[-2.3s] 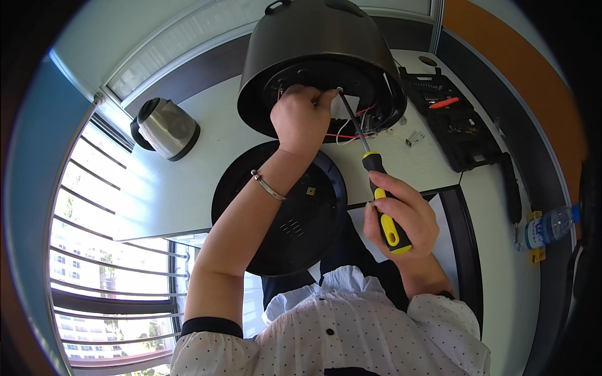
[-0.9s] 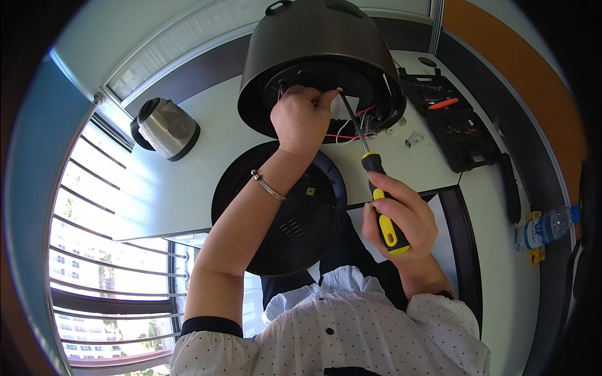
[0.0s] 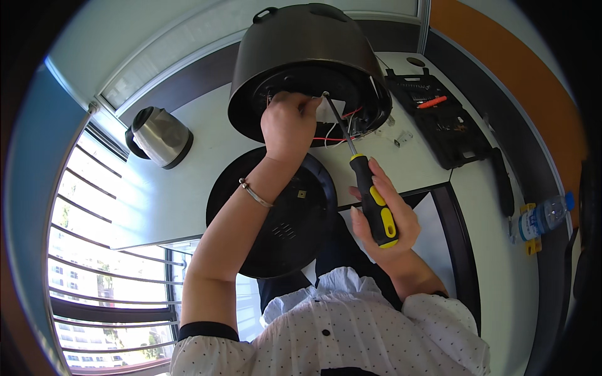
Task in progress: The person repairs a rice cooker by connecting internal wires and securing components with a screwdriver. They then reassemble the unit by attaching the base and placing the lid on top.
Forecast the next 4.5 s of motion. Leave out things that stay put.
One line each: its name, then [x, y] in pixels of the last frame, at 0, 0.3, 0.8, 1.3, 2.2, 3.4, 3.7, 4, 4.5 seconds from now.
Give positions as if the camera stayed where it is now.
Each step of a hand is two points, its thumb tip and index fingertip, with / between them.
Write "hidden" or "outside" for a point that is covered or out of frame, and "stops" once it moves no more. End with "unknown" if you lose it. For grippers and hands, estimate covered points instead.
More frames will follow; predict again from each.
left hand: [318, 101]/[307, 104] [335, 135]/[346, 120] [333, 153]/[350, 138] [345, 152]/[352, 141] [336, 159]/[346, 141] [360, 150]/[371, 155] [359, 152]/[365, 157] [360, 151]/[370, 157] [352, 151]/[355, 158]
right hand: [348, 209]/[377, 174] [341, 210]/[375, 175] [354, 226]/[363, 196] [382, 204]/[369, 184] [362, 210]/[356, 182] [386, 213]/[356, 186] [357, 217]/[361, 184] [374, 209]/[353, 183] [359, 219]/[361, 186]

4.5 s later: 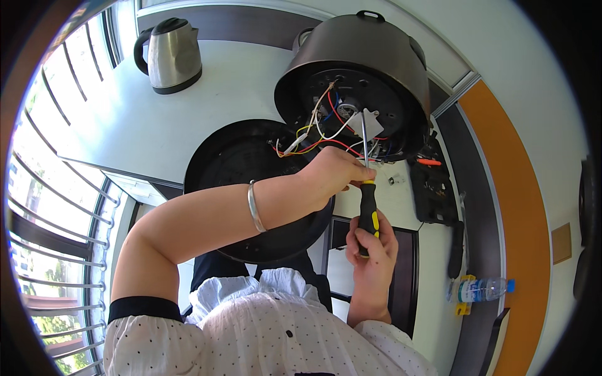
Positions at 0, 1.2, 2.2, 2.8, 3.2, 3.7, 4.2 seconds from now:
yellow and black screwdriver: [368, 188] [369, 194] [377, 193] [380, 192] [372, 192] [379, 191] [382, 192]
left hand: [374, 173]/[369, 180] [374, 180]/[374, 185] [384, 169]/[380, 179] [384, 173]/[382, 180] [377, 175]/[375, 180] [381, 172]/[381, 178] [388, 174]/[382, 177]
right hand: [356, 234]/[364, 206] [355, 228]/[367, 200] [389, 226]/[365, 203] [392, 225]/[369, 199] [373, 220]/[360, 202] [390, 216]/[363, 199] [395, 220]/[370, 198]

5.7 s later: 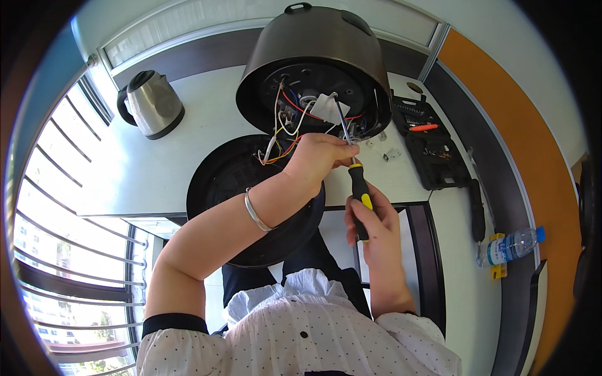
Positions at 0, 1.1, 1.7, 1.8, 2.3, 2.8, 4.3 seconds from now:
yellow and black screwdriver: [357, 172] [362, 169] [365, 168] [362, 168] [361, 170] [387, 206] [417, 162]
round black base cover: [245, 185] [245, 185] [245, 185] [245, 185] [245, 185] [245, 185] [259, 194]
left hand: [357, 147]/[355, 150] [359, 145]/[360, 147] [360, 144]/[359, 149] [357, 145]/[357, 149] [357, 144]/[351, 149] [324, 134]/[313, 121] [262, 265]/[266, 248]
right hand: [365, 199]/[350, 181] [376, 192]/[357, 175] [383, 187]/[358, 172] [378, 188]/[351, 175] [376, 189]/[350, 174] [380, 229]/[373, 205] [412, 178]/[421, 162]

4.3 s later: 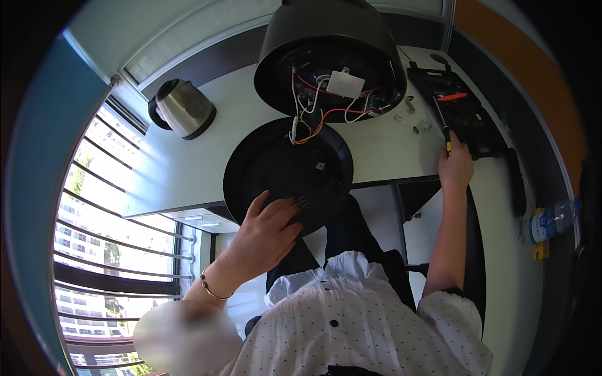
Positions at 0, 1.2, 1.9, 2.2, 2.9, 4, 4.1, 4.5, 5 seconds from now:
yellow and black screwdriver: [446, 132] [433, 127] stops
round black base cover: [288, 176] [272, 174] [280, 177] [278, 178] [281, 179] [287, 181] stops
red and white wires with brass terminals: [353, 112] [353, 112] [363, 98] [364, 99] [352, 93] [360, 107] [363, 108] [371, 112] [374, 97]
left hand: [295, 244]/[298, 227] [245, 221]/[241, 211] [272, 219]/[256, 211] [277, 236]/[257, 216] [277, 239]/[263, 217] [298, 125]/[299, 130] [298, 124]/[299, 129] [278, 116]/[274, 103] [362, 117]/[366, 89]
right hand: [445, 149]/[452, 131] [389, 134]/[393, 122] [379, 81]/[377, 84] [383, 78]/[380, 84] [367, 86]/[369, 72] [386, 108]/[394, 91] [389, 112]/[396, 95] [393, 115]/[392, 104] [393, 109]/[385, 96]

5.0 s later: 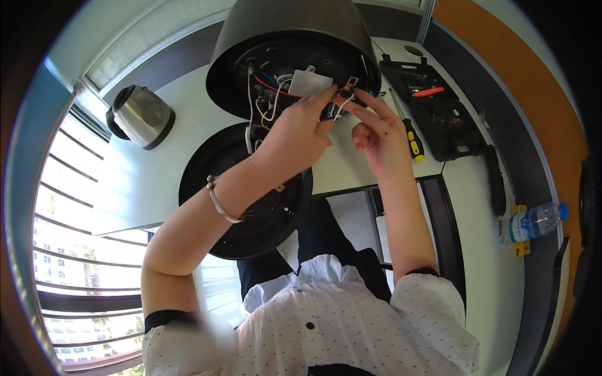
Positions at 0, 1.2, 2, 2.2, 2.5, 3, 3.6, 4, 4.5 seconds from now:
red and white wires with brass terminals: [342, 100] [327, 108] [326, 111] [326, 113] [328, 116] stops
left hand: [328, 122]/[333, 90] [317, 109]/[331, 100] [334, 99]/[339, 101] [335, 106]/[339, 107] [329, 114]/[337, 110] [326, 113]/[329, 110] [323, 117]/[328, 111] [322, 117]/[328, 111] [328, 118]/[333, 113]
right hand: [364, 111]/[355, 95] [315, 144]/[308, 128] [329, 128]/[321, 125] [328, 127]/[321, 123] [329, 124]/[321, 121] [337, 122]/[328, 119] [333, 124]/[322, 122] [337, 125]/[326, 122] [340, 129]/[331, 122]

